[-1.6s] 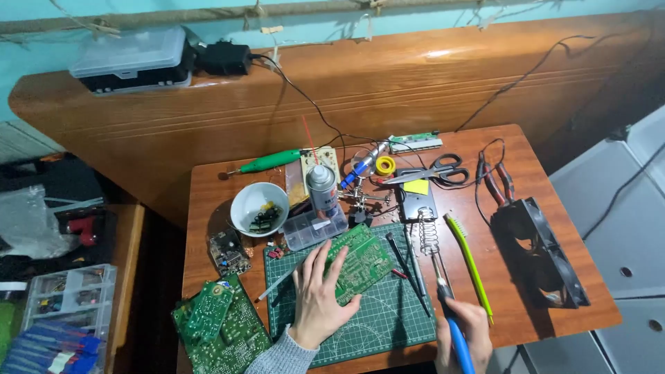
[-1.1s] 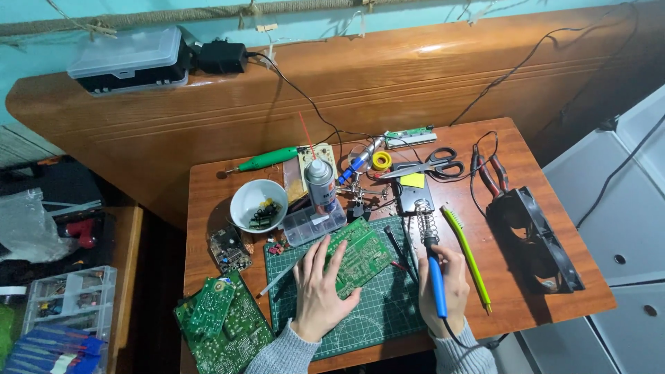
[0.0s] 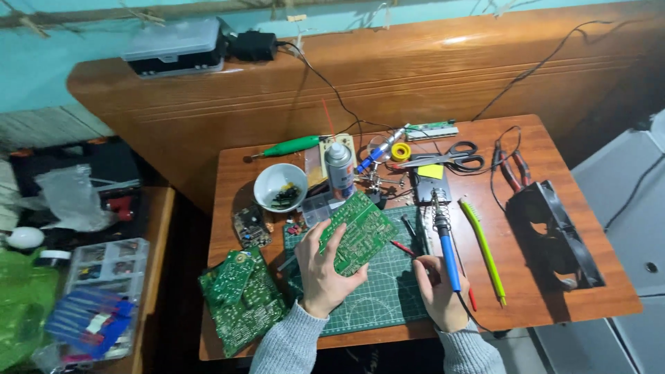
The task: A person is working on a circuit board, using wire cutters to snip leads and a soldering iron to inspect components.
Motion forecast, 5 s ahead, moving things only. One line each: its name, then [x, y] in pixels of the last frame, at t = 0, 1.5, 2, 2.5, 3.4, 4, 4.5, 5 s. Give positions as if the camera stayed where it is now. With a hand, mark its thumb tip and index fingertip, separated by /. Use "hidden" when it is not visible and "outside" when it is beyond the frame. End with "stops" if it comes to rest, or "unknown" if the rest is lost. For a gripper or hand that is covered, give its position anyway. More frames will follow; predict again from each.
green circuit board: [355, 233] [362, 239] [364, 248] [372, 258] [366, 264] [353, 258] [349, 256] [346, 254]
red-handled needle file: [400, 246] [396, 242] [400, 238] [408, 235] [397, 235] [393, 234] [384, 255] [380, 255]
left hand: [364, 263]/[344, 226] [369, 269]/[343, 235] [347, 253]/[328, 229] [345, 254]/[335, 227] [361, 273]/[333, 241] [356, 265]/[317, 238] [357, 258]/[322, 226] [353, 255]/[320, 224]
right hand: [417, 264]/[417, 263] [402, 250]/[398, 257] [408, 240]/[401, 252] [411, 240]/[406, 251] [403, 245]/[393, 235] [399, 248]/[387, 241] [378, 269]/[379, 271] [380, 263]/[383, 277]

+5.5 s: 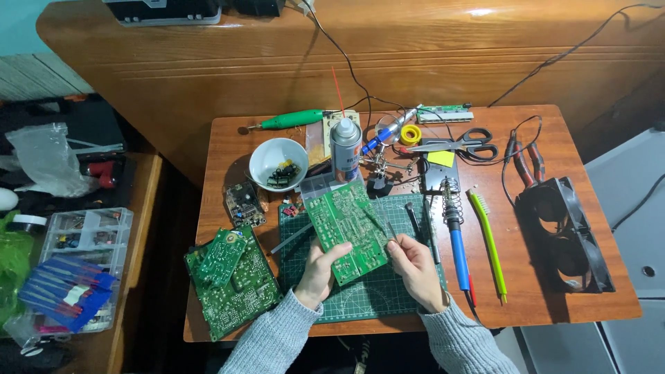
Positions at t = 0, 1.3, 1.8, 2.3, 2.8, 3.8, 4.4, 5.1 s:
green circuit board: [347, 233] [330, 222] [330, 222] [331, 223] [333, 224] [335, 224] stops
red-handled needle file: [395, 238] [378, 243] [376, 244] [378, 245] [378, 247] stops
left hand: [351, 245]/[349, 242] [343, 235]/[339, 242] [342, 234]/[337, 228] [343, 235]/[321, 265] [344, 235]/[320, 264] [345, 237]/[323, 263] [345, 236]/[321, 260] [349, 238]/[328, 260]
right hand: [390, 244]/[395, 259] [390, 264]/[384, 246] [391, 265]/[383, 246] [391, 266]/[383, 247] [389, 268]/[381, 250] [388, 270]/[382, 256] stops

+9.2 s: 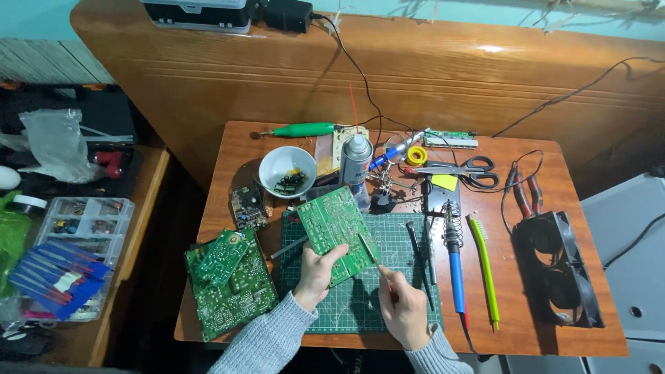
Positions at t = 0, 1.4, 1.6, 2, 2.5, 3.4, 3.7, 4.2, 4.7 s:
left hand: [349, 246]/[321, 273] [344, 245]/[342, 236] [348, 247]/[337, 249] [341, 244]/[332, 237] [342, 244]/[326, 247] [341, 245]/[331, 239] [340, 244]/[321, 250] [344, 245]/[315, 262] [344, 247]/[317, 270]

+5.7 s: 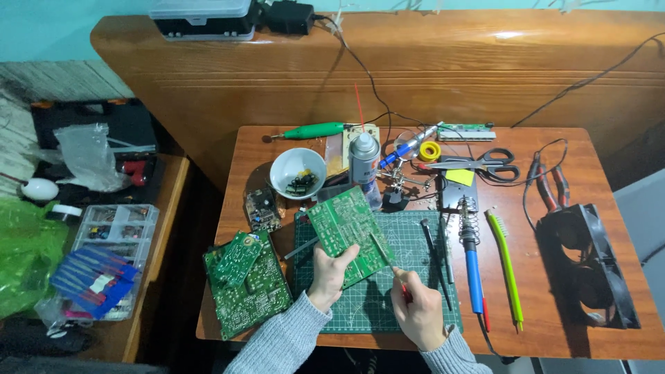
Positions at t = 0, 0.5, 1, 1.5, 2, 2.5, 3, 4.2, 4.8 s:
green circuit board: [350, 236] [352, 235] [351, 234] [347, 233] [347, 233] [353, 239] [354, 240] [374, 264] [374, 283]
red-handled needle file: [391, 264] [393, 264] [392, 264] [393, 267] [392, 265] [392, 265] [394, 265] [423, 275] [430, 269]
left hand: [358, 247]/[342, 240] [358, 246]/[332, 251] [358, 245]/[336, 257] [354, 245]/[354, 240] [354, 241]/[339, 254] [361, 247]/[340, 264] [362, 247]/[362, 242] [373, 264]/[360, 273] [331, 251]/[370, 242]
right hand: [398, 282]/[393, 278] [398, 281]/[395, 279] [399, 282]/[396, 283] [399, 283]/[394, 278] [399, 285]/[396, 276] [398, 282]/[394, 276] [399, 283]/[397, 272] [412, 276]/[422, 255] [418, 270]/[420, 281]

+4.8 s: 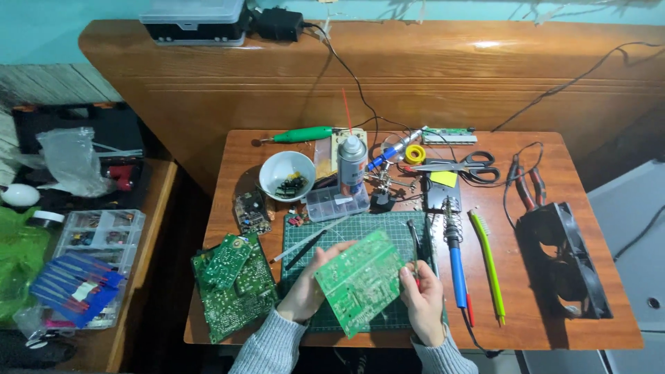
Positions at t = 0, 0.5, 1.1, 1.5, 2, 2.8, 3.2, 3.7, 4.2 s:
green circuit board: [362, 283] [353, 250] [343, 227] [345, 231] [340, 238] [330, 239] stops
red-handled needle file: [416, 268] [405, 282] [387, 273] [363, 285] [363, 294] [356, 286] stops
left hand: [319, 251]/[357, 243] [349, 279]/[343, 242] [314, 238]/[328, 218] [302, 230]/[318, 219] [301, 242]/[306, 240] [293, 246]/[297, 244] stops
right hand: [404, 269]/[407, 280] [388, 274]/[390, 288] [388, 288]/[374, 286] [371, 295]/[360, 291] [370, 304]/[365, 299] [365, 302]/[360, 285] stops

